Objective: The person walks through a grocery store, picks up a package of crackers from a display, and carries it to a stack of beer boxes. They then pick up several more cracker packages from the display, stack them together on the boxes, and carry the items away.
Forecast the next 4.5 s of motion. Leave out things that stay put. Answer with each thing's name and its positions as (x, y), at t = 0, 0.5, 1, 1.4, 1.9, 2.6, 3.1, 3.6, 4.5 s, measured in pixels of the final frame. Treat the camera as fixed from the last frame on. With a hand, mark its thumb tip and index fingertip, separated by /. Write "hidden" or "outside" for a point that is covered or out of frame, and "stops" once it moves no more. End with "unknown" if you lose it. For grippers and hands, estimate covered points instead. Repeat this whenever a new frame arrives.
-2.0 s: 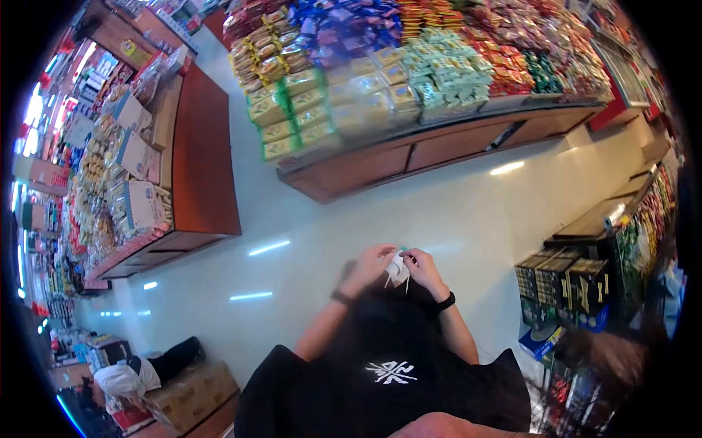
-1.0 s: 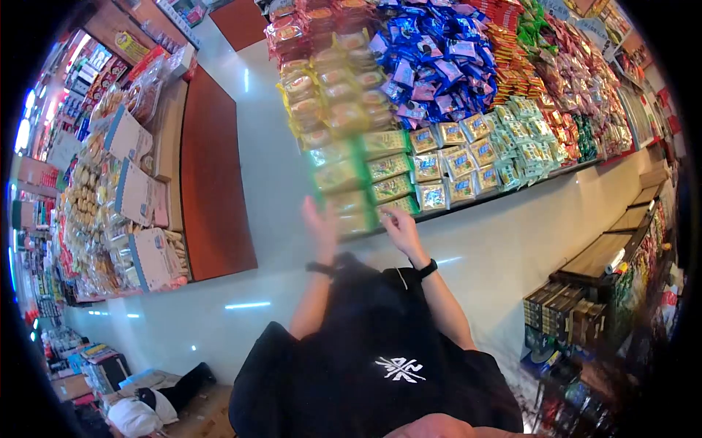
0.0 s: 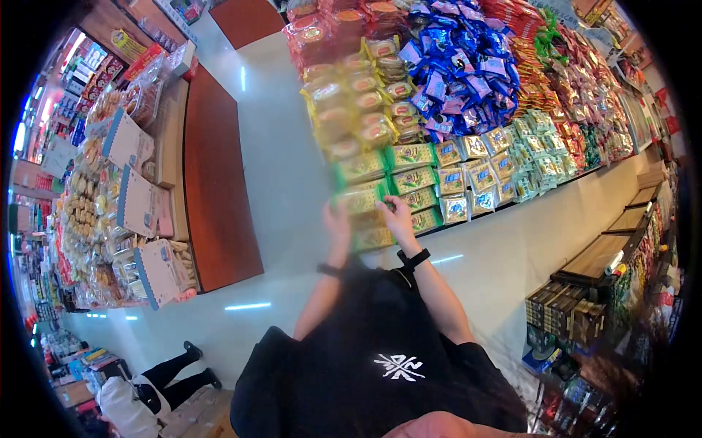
green-edged cracker package: (362, 199) (412, 244) (477, 347) (475, 395) (463, 426) outside outside outside outside
left hand: (340, 203)/(334, 198) (394, 240)/(386, 225) (474, 351)/(473, 337) (467, 406)/(471, 393) (468, 423)/(463, 420) outside outside outside outside
right hand: (379, 203)/(383, 199) (426, 252)/(428, 248) (485, 353)/(488, 350) (478, 397)/(485, 393) (463, 428)/(466, 426) outside outside outside outside

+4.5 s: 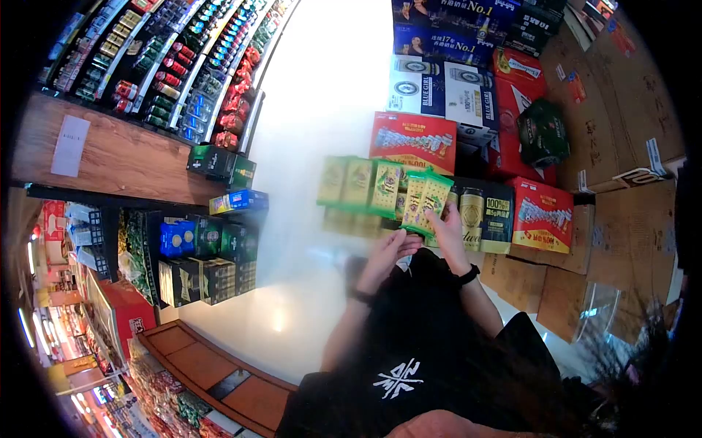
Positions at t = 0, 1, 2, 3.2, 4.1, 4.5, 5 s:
green-edged cracker package: (434, 200) (426, 198) (415, 212) (349, 175) (352, 170) stops
left hand: (402, 230)/(414, 234) (406, 227)/(412, 224) (379, 232)/(387, 225) (317, 181)/(314, 168) (321, 178)/(314, 167) (312, 201)/(307, 197) (347, 280)/(349, 277)
right hand: (428, 211)/(433, 200) (424, 200)/(434, 192) (416, 214)/(419, 198) (346, 188)/(344, 160) (346, 190)/(352, 167) (348, 242)/(347, 237) (360, 279)/(356, 275)

